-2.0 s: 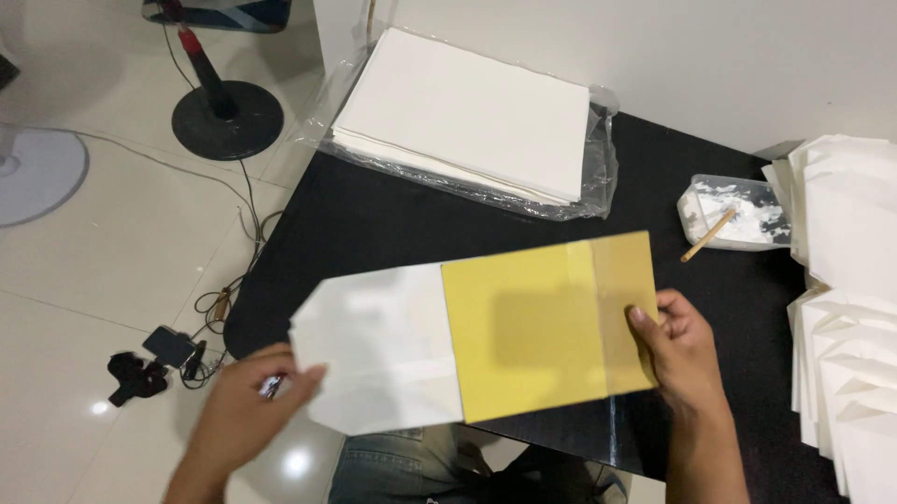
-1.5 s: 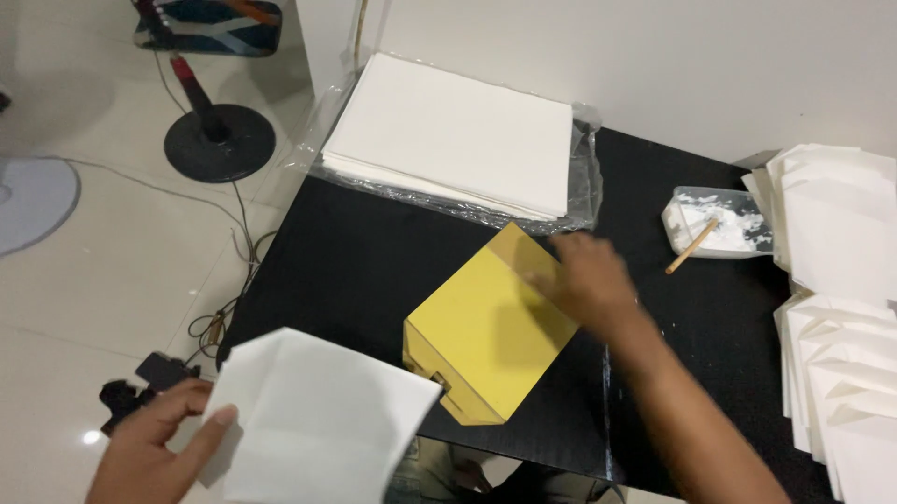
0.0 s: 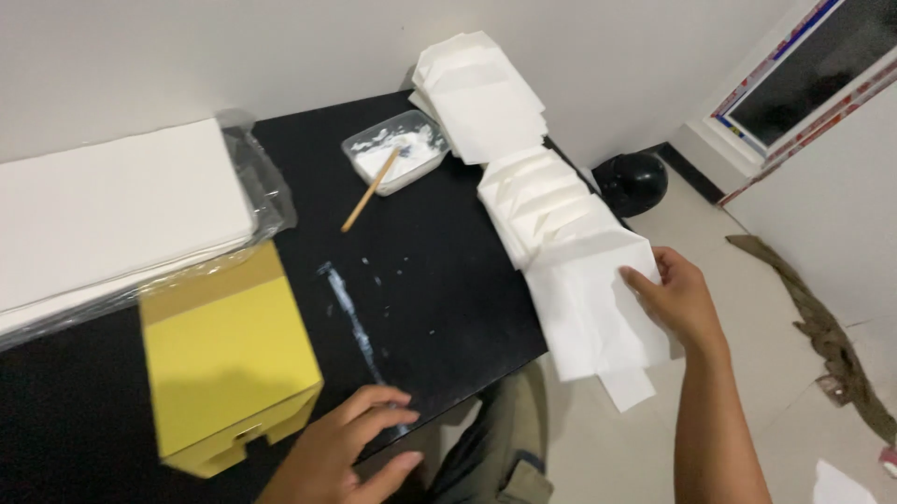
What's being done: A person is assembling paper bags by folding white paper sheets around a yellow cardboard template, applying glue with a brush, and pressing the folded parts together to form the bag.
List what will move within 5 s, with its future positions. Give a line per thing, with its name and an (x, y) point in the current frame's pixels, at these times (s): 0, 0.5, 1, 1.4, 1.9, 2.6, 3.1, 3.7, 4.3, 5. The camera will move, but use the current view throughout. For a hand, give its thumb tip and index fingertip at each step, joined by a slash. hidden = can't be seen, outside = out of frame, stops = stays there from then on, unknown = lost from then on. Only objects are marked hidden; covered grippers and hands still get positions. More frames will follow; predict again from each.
yellow cardboard template: (231, 357) (231, 357) (218, 378) (228, 377) (207, 432) outside (193, 459) (138, 431) (68, 347) (68, 347)
folded white paper bag: (600, 308) (625, 289) (599, 287) stops
white paper sheet: hidden hidden hidden hidden hidden hidden hidden hidden (159, 219) (206, 437)
left hand: (414, 456)/(417, 422) (380, 426)/(385, 405) (259, 442)/(213, 400) (272, 459)/(241, 415) (268, 488)/(247, 469) (207, 462)/(180, 424) (282, 436)/(259, 384) (261, 372)/(241, 339) (203, 263)/(227, 265) (252, 455)/(253, 472)
right hand: (625, 269)/(632, 259) (622, 246)/(651, 238) (645, 264)/(673, 246) (358, 367)/(341, 365) (351, 394)/(345, 365) (356, 376)/(353, 336) (334, 399)/(342, 338) (309, 372)/(320, 307) (372, 411)/(360, 374) (380, 459)/(354, 397)

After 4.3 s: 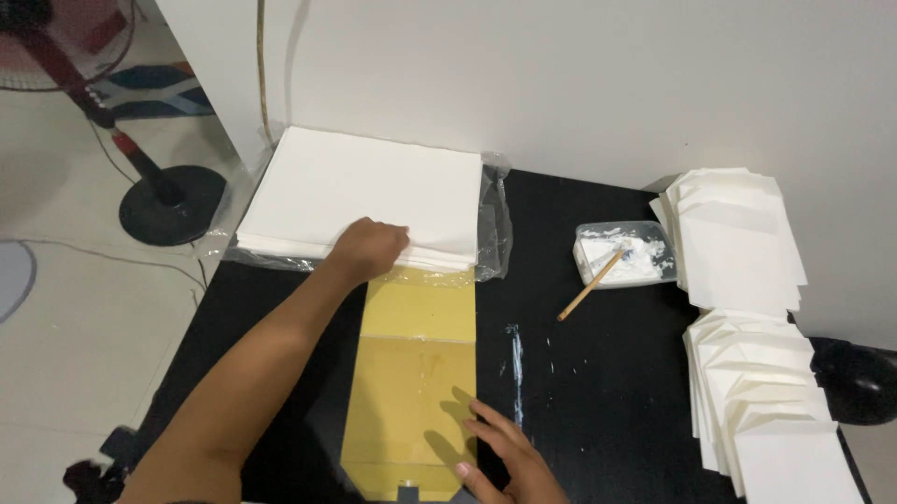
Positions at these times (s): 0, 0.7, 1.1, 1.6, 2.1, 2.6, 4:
yellow cardboard template: (418, 381) (418, 381) (430, 408) (410, 424) (407, 411) (408, 397) (420, 378)
white paper sheet: (367, 196) (331, 405) (299, 437) (312, 458) (356, 470) (363, 476) (365, 471)
left hand: (377, 244)/(390, 254) (360, 444)/(345, 452) (308, 443)/(292, 370) (316, 462)/(303, 375) (338, 411)/(345, 373) (348, 406)/(347, 365) (352, 404)/(349, 363)
right hand: (463, 464)/(463, 420) outside/(447, 436) (473, 466)/(469, 440) (488, 401)/(495, 402) (444, 462)/(455, 466) (449, 462)/(460, 471) (451, 459)/(464, 471)

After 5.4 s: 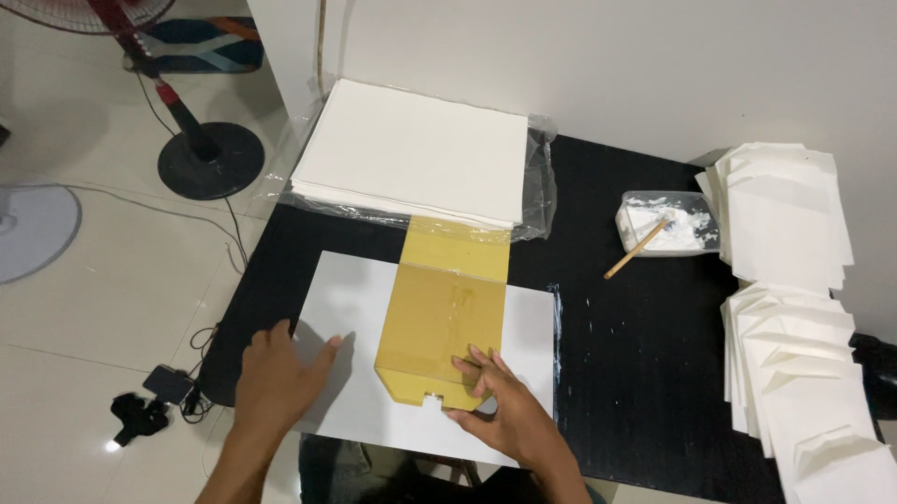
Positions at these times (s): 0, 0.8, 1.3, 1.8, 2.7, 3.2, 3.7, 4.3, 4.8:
yellow cardboard template: (448, 311) (451, 312) (486, 310) stops
white paper sheet: (373, 392) (376, 391) (428, 375) (429, 369) (439, 367) (451, 367) (449, 370) (454, 372) (452, 364)
left hand: (337, 337)/(283, 323) (356, 312)/(350, 344) (429, 333)/(415, 286) (429, 316)/(410, 273) (443, 321)/(441, 283) (461, 340)/(450, 281) (463, 344)/(449, 282) stops
right hand: (449, 418)/(485, 404) (454, 416)/(490, 405) (456, 417)/(490, 406) (465, 407)/(460, 403) (478, 413)/(475, 385) (486, 415)/(522, 369) (486, 429)/(505, 377) (481, 449)/(535, 404) (520, 377)/(564, 349)

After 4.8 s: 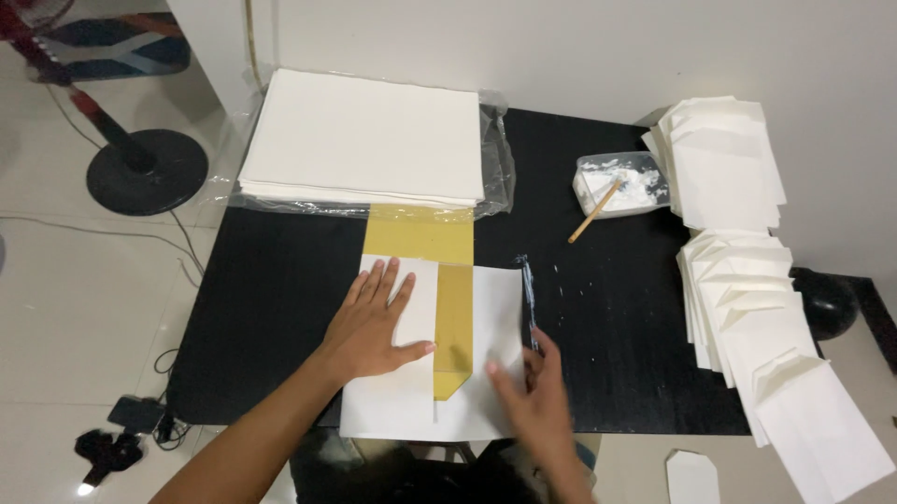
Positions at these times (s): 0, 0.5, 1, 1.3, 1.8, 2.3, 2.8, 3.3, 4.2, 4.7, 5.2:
white paper sheet: (425, 361) (408, 369) (413, 355) (416, 356) (418, 356) (409, 355) (403, 358) (408, 356) (423, 343) (433, 346) (432, 347)
left hand: (432, 345)/(410, 273) (431, 354)/(419, 284) (435, 360)/(433, 293) (432, 371)/(431, 294) (410, 361)/(406, 287) (417, 364)/(410, 286) (418, 352)/(426, 295) (425, 341)/(427, 285) (431, 310)/(424, 259) (444, 333)/(432, 268) (445, 326)/(433, 265)
right hand: (493, 366)/(533, 330) (470, 338)/(485, 361) (484, 334)/(484, 337) (501, 325)/(519, 356) (473, 317)/(478, 346) (427, 331)/(446, 353) (430, 348)/(431, 325) (445, 386)/(445, 340) (466, 421)/(491, 360) (482, 398)/(522, 344) (510, 391)/(522, 360)

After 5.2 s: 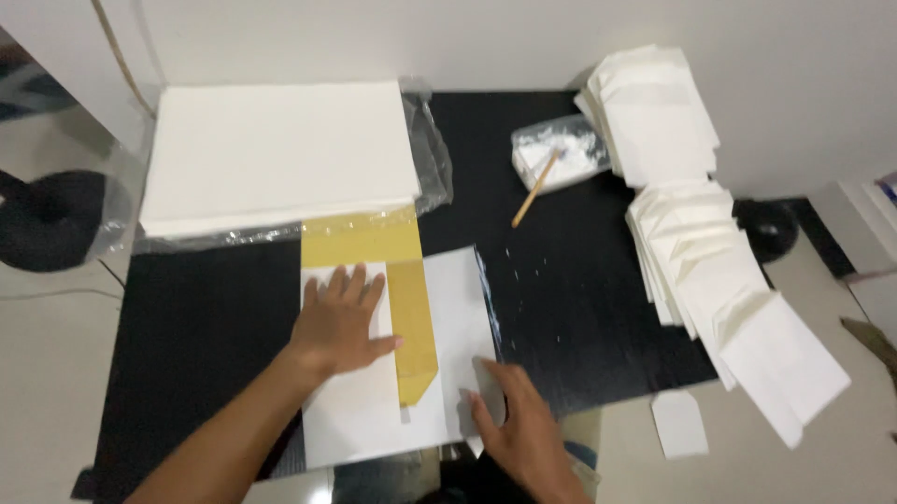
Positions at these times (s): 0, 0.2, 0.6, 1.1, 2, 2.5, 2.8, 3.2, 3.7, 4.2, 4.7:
white paper sheet: (388, 364) (384, 369) (366, 369) (365, 367) (360, 361) stops
wooden glue brush: (534, 189) (534, 189) (530, 191) (624, 171) (689, 247) (566, 333) (549, 322) (555, 320) (569, 317) (574, 311) (582, 313)
left hand: (401, 339)/(379, 276) (399, 338)/(378, 276) (402, 338)/(392, 278) (404, 346)/(392, 286) (424, 315)/(398, 289) (427, 310)/(436, 271) (424, 308)/(432, 268) (428, 305)/(433, 269) (428, 303)/(435, 262) stops
right hand: (473, 397)/(482, 362) (500, 365)/(517, 326) (512, 209)/(520, 183) (632, 159)/(624, 166) (737, 249)/(714, 247) (537, 321)/(528, 311) (524, 312)/(509, 308) (531, 312)/(520, 312) (542, 311)/(533, 308) (546, 303)/(536, 308) (556, 304)/(538, 305)

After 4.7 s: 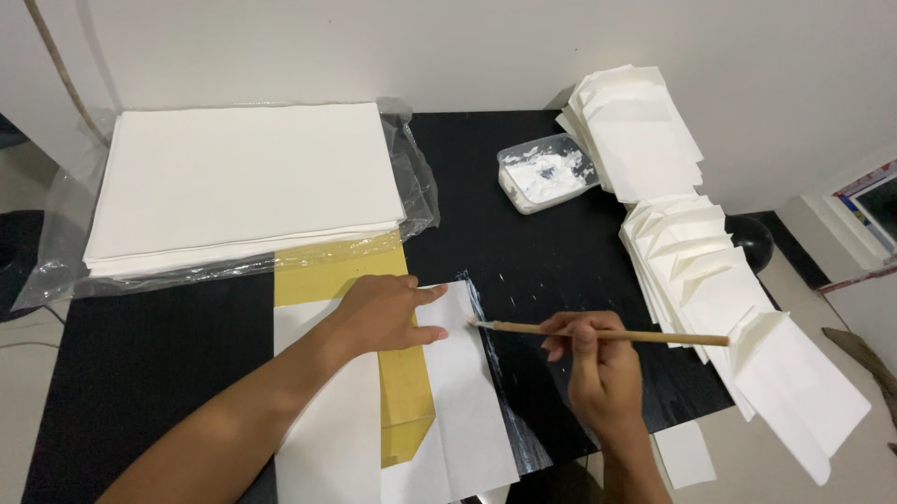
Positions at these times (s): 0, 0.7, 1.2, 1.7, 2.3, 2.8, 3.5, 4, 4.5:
wooden glue brush: (600, 333) (604, 343) (587, 347) (699, 298) (686, 159) (683, 298) (617, 394) (639, 437) (600, 441)
left hand: (445, 333)/(446, 288) (445, 332)/(444, 287) (446, 333)/(444, 287) (442, 338)/(440, 296) (454, 349)/(448, 305) (443, 341)/(444, 297) stops
right hand: (583, 325)/(562, 327) (576, 338)/(568, 334) (545, 340)/(535, 337) (652, 275)/(606, 277) (662, 150)/(653, 158) (681, 287)/(669, 278) (566, 376)/(553, 372) (573, 410)/(558, 405) (540, 412)/(531, 407)

